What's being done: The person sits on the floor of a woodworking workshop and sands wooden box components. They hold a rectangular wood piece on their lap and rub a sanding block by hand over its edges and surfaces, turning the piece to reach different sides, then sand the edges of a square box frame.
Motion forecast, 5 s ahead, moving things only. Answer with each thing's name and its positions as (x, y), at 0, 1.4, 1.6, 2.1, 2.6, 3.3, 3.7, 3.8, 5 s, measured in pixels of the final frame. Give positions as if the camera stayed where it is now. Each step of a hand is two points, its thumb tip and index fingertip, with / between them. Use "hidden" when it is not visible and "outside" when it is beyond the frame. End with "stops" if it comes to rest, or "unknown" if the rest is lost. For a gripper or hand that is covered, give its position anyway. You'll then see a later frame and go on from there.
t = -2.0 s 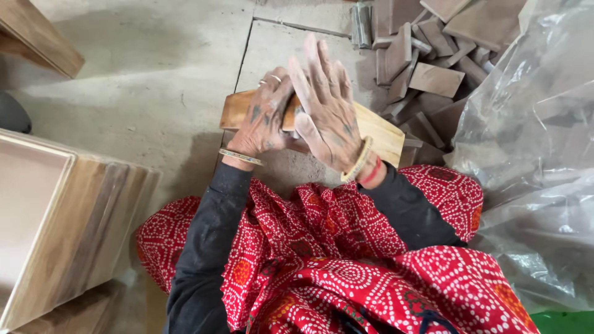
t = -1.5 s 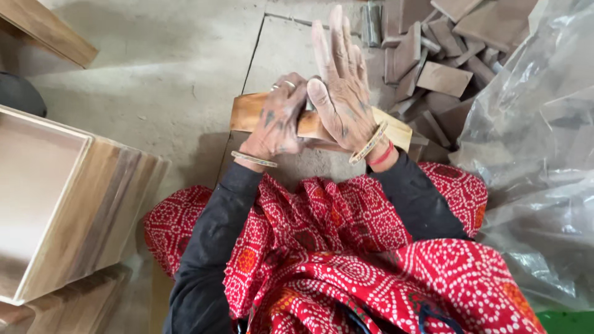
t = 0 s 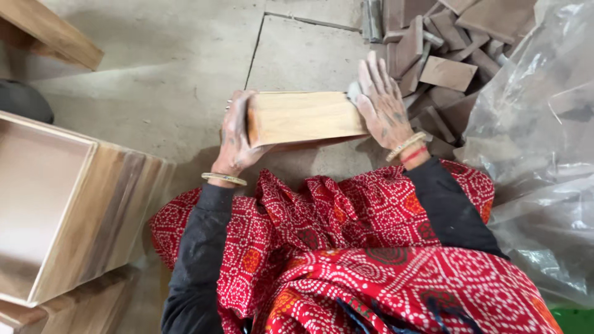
square wooden box frame: (306, 121) (293, 128) (303, 122) (316, 137) (328, 146) (325, 138) (322, 128) (319, 112) (314, 105)
folded grey sandpaper pad: (356, 95) (343, 99) (351, 95) (351, 92) (369, 78) (393, 83) (326, 96) (367, 90) (336, 91)
left hand: (281, 132)/(257, 92) (272, 144)/(238, 107) (287, 142)/(256, 103) (298, 153)/(276, 117) (314, 174)/(289, 136) (315, 148)/(300, 111) (324, 134)/(304, 91) (303, 124)/(283, 84) (305, 112)/(297, 71)
right hand: (353, 90)/(361, 53) (337, 103)/(342, 76) (351, 97)/(359, 58) (361, 99)/(369, 74) (374, 83)/(373, 69) (396, 83)/(390, 71) (345, 110)/(348, 70) (373, 95)/(380, 57) (343, 103)/(350, 56)

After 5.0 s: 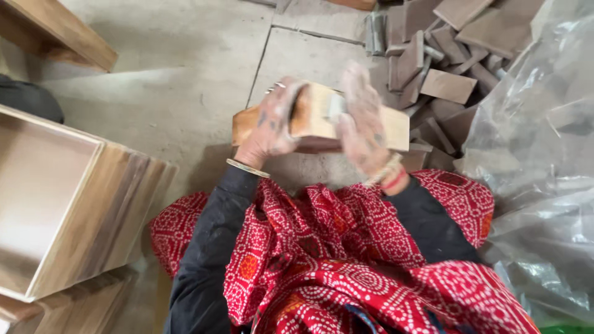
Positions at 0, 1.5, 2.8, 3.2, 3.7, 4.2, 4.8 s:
square wooden box frame: (317, 121) (317, 131) (271, 129) (249, 135) (310, 141) (311, 135) (323, 136)
folded grey sandpaper pad: (339, 108) (332, 118) (318, 104) (322, 118) (299, 126) (310, 149) (294, 141)
left hand: (308, 127)/(302, 88) (310, 140)/(288, 100) (270, 160)/(258, 104) (299, 145)/(300, 104) (309, 141)/(303, 101) (330, 153)/(315, 92) (289, 124)/(295, 98)
right hand: (346, 119)/(353, 75) (345, 127)/(350, 86) (330, 114)/(330, 93) (337, 130)/(334, 102) (317, 144)/(308, 103) (331, 144)/(315, 105) (290, 163)/(280, 115)

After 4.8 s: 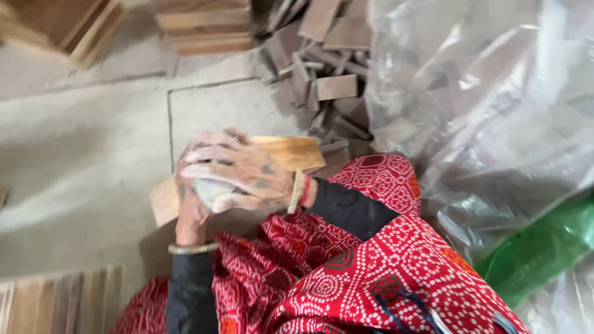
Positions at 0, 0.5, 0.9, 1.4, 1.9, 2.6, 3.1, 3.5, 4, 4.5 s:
square wooden box frame: (246, 172) (240, 176) (238, 176) (242, 171) (235, 183) (224, 177) (223, 177) (241, 172) (245, 167) (224, 171)
folded grey sandpaper pad: (213, 191) (210, 164) (212, 169) (228, 142) (215, 164) (170, 165) (183, 169) (193, 173) (218, 160) (237, 150)
left hand: (208, 176)/(207, 149) (236, 162)/(209, 139) (229, 161)/(202, 136) (254, 163)/(211, 136) (237, 182)/(220, 155) (230, 178)/(207, 157) (202, 187)/(160, 159) (216, 176)/(194, 147) (216, 180)/(186, 151) (189, 179)/(169, 152)
right hand: (218, 212)/(190, 174) (216, 166)/(200, 129) (214, 169)/(196, 139) (233, 140)/(220, 104) (232, 156)/(216, 132) (196, 182)/(167, 151) (204, 183)/(176, 160) (192, 185)/(167, 152) (194, 203)/(163, 159) (237, 163)/(227, 125)

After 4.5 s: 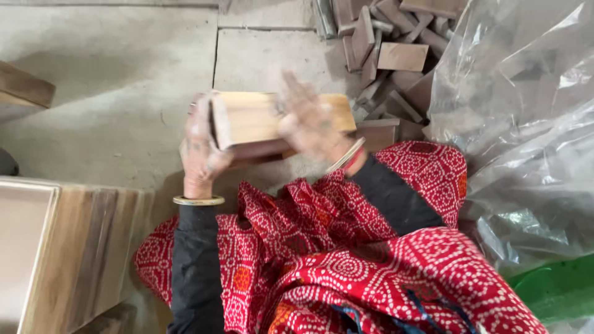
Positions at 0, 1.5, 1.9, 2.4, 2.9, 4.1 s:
square wooden box frame: (265, 125) (258, 118) (263, 124) (271, 122) (267, 127) (269, 137)
folded grey sandpaper pad: (283, 107) (285, 121) (248, 135) (232, 125) (233, 111) (237, 121)
left hand: (229, 125)/(214, 93) (249, 128)/(210, 86) (248, 132)/(208, 94) (261, 126)/(225, 87) (268, 120)/(241, 83) (255, 142)/(233, 113)
right hand: (281, 120)/(278, 76) (283, 140)/(277, 92) (252, 140)/(235, 111) (251, 137)/(236, 107) (245, 135)/(225, 87) (251, 122)/(238, 84)

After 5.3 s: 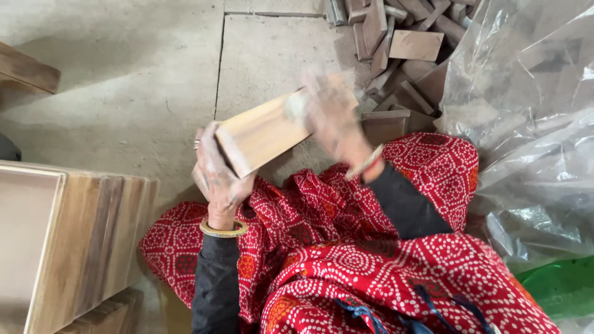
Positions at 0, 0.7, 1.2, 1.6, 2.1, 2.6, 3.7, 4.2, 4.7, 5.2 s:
square wooden box frame: (271, 132) (269, 132) (267, 123) (266, 118) (273, 115) (273, 112) (278, 105) (277, 103) (274, 111) (282, 119)
folded grey sandpaper pad: (299, 108) (349, 65) (349, 65) (345, 70) (284, 89) (237, 85) (235, 92) (261, 81) (256, 96) hidden
left hand: (261, 152)/(217, 122) (248, 144)/(226, 112) (267, 136)/(234, 91) (272, 122)/(239, 76) (275, 120)/(254, 70) (282, 114)/(255, 66) (270, 88)/(251, 41) (274, 93)/(239, 53) (238, 123)/(205, 83) (232, 139)/(227, 118)
right hand: (309, 103)/(313, 73) (358, 75)/(349, 80) (353, 76)/(352, 52) (353, 86)/(352, 57) (309, 125)/(300, 75) (277, 127)/(260, 77) (263, 122)/(242, 72) (283, 120)/(269, 70) (283, 118)/(268, 81) (229, 141)/(202, 88)

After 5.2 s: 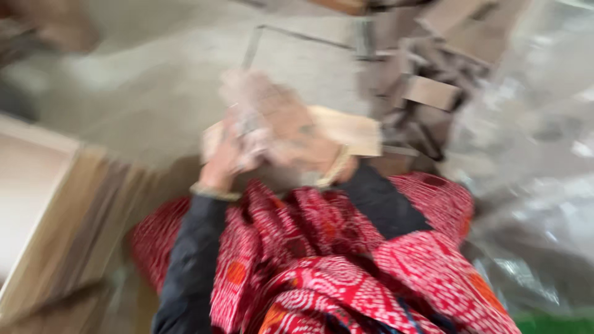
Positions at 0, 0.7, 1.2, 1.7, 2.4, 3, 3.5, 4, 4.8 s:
square wooden box frame: (297, 137) (302, 129) (308, 124) (301, 125) (281, 133) (275, 144) (269, 142) (264, 147) (252, 133)
folded grey sandpaper pad: hidden hidden hidden hidden (291, 123) (333, 113) (321, 113) (329, 114) (320, 114)
left hand: (245, 147)/(245, 126) (266, 130)/(262, 108) (268, 119)/(262, 103) (263, 118)/(248, 83) (259, 147)/(230, 102) (256, 155)/(225, 117) (252, 152)/(225, 116) (231, 162)/(196, 127) (204, 151)/(194, 101)
right hand: (254, 150)/(242, 97) (240, 129)/(230, 97) (243, 117)/(244, 71) (254, 120)/(254, 75) (296, 121)/(290, 87) (332, 112)/(337, 91) (323, 112)/(328, 85) (339, 119)/(330, 106) (326, 113)/(322, 96)

